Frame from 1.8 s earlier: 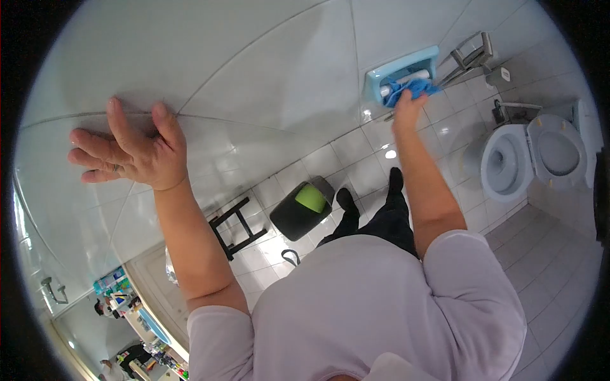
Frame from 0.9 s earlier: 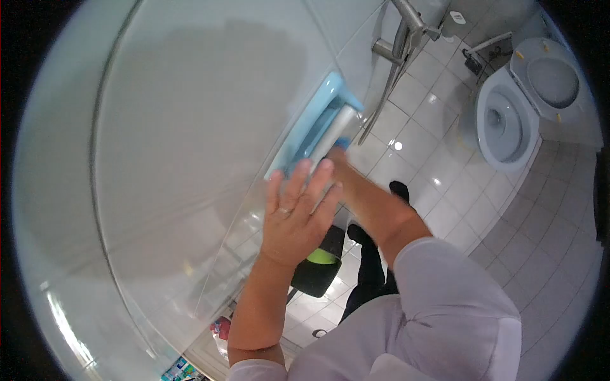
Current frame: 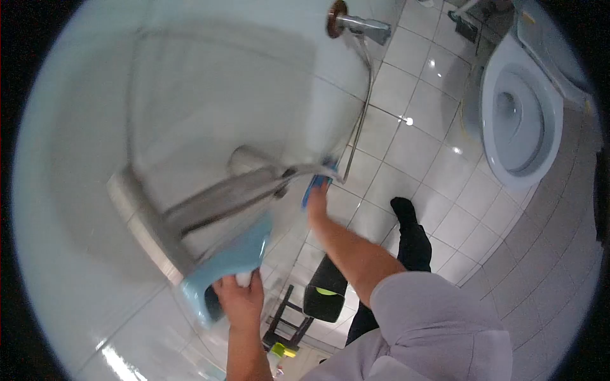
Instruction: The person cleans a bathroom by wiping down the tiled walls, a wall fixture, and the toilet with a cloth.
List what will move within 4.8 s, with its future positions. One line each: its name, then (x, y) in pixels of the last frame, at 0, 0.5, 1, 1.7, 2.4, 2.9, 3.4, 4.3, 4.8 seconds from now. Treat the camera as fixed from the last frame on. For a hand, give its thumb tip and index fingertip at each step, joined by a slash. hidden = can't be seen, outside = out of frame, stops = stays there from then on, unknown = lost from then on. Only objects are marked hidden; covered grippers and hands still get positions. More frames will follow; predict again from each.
blue cleaning cloth: (321, 179) (351, 120) (336, 175) (337, 165) (345, 147) (361, 83) (386, 126) (378, 60) (346, 145)
left hand: (256, 267)/(234, 253) (240, 289)/(227, 276) (210, 324)/(203, 315) (209, 327)/(202, 319) (201, 324)/(196, 321) (228, 306)/(222, 300) (254, 271)/(244, 261) (252, 291)/(245, 281) (243, 286)/(239, 281)
right hand: (312, 184)/(317, 178) (339, 137)/(347, 130) (329, 172)/(325, 172) (334, 164)/(328, 160) (338, 148)/(340, 145) (346, 95)/(355, 85) (386, 139)/(390, 128) (376, 58)/(374, 56) (354, 120)/(347, 121)

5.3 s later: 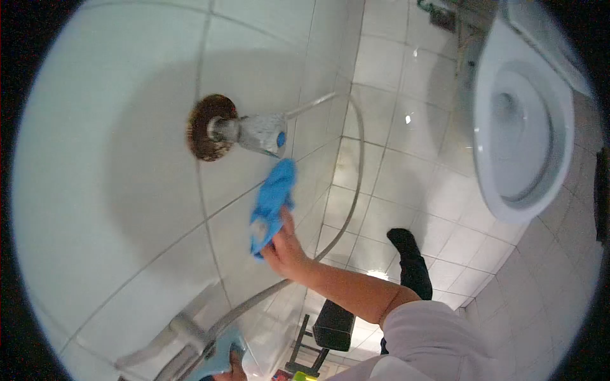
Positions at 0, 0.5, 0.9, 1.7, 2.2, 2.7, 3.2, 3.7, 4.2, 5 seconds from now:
blue cleaning cloth: (273, 202) outside outside hidden (331, 72) (349, 28) (359, 3) outside outside outside
left hand: (231, 355)/(229, 350) (239, 344)/(227, 337) (243, 353)/(230, 342) (281, 259)/(263, 230) (314, 118)/(294, 113) (294, 212)/(286, 201) (295, 149)/(283, 152) (290, 140)/(279, 145) (287, 136)/(277, 141) (288, 154)/(281, 155)

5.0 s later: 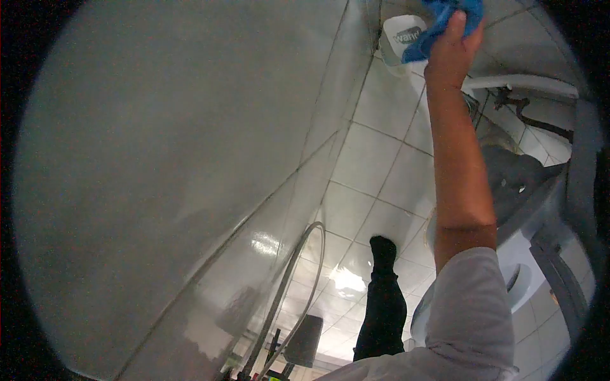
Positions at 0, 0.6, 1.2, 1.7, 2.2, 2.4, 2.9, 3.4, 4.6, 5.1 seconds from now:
blue cleaning cloth: (443, 21) (370, 65) (316, 206) outside hidden hidden hidden hidden hidden hidden
left hand: outside/(265, 370) outside/(263, 371) outside/(268, 378) outside unknown
right hand: (449, 8)/(454, 6) (377, 51)/(375, 51) (323, 184)/(312, 178) outside unknown

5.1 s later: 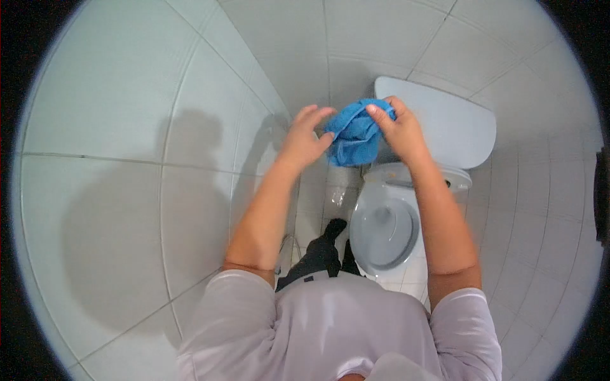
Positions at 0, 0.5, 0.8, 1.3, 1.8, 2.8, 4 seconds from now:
blue cleaning cloth: (358, 131) (251, 71) hidden hidden hidden hidden hidden
left hand: (329, 128)/(323, 105) (205, 60)/(234, 25) unknown
right hand: (369, 104)/(376, 105) (399, 115)/(407, 94) (419, 120)/(430, 100) unknown

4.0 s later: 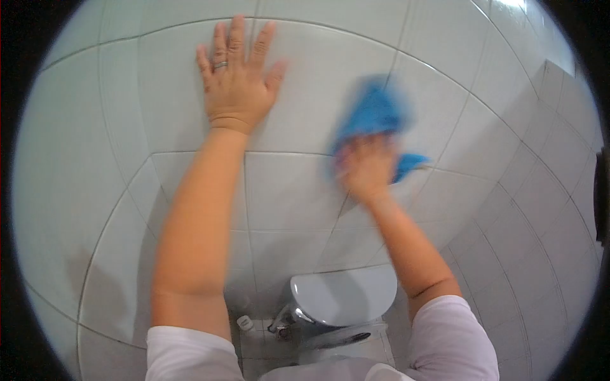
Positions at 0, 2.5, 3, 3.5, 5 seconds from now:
blue cleaning cloth: (376, 124) hidden hidden (293, 289) (386, 272)

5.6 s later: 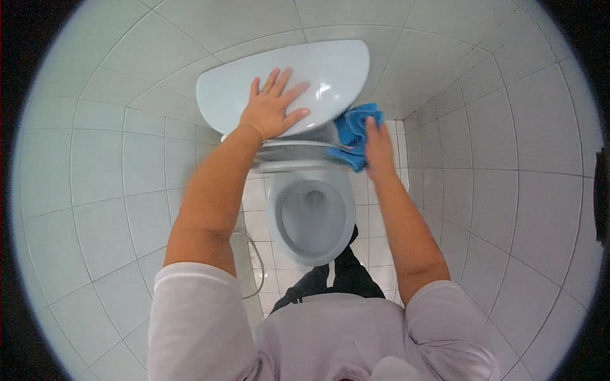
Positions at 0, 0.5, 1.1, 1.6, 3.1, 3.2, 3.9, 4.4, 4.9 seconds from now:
blue cleaning cloth: (356, 133) (357, 216) (348, 196) (347, 189) (277, 244) (309, 263) (274, 187) (344, 198) (298, 257)
pale blue toilet seat ring: (303, 164) (309, 217) stops
left hand: (306, 110)/(305, 80) (311, 110)/(310, 82) (308, 105)/(306, 77) (307, 108)/(303, 79) (253, 232)/(246, 229) (266, 225)/(254, 223) (288, 225)/(265, 219) (288, 225)/(267, 219) (310, 268)/(297, 241)
right hand: (370, 116)/(370, 116) (368, 203)/(365, 201) (347, 187)/(350, 177) (348, 187)/(351, 177) (284, 256)/(276, 253) (310, 271)/(300, 270) (282, 181)/(268, 179) (348, 210)/(341, 198) (296, 248)/(292, 243)

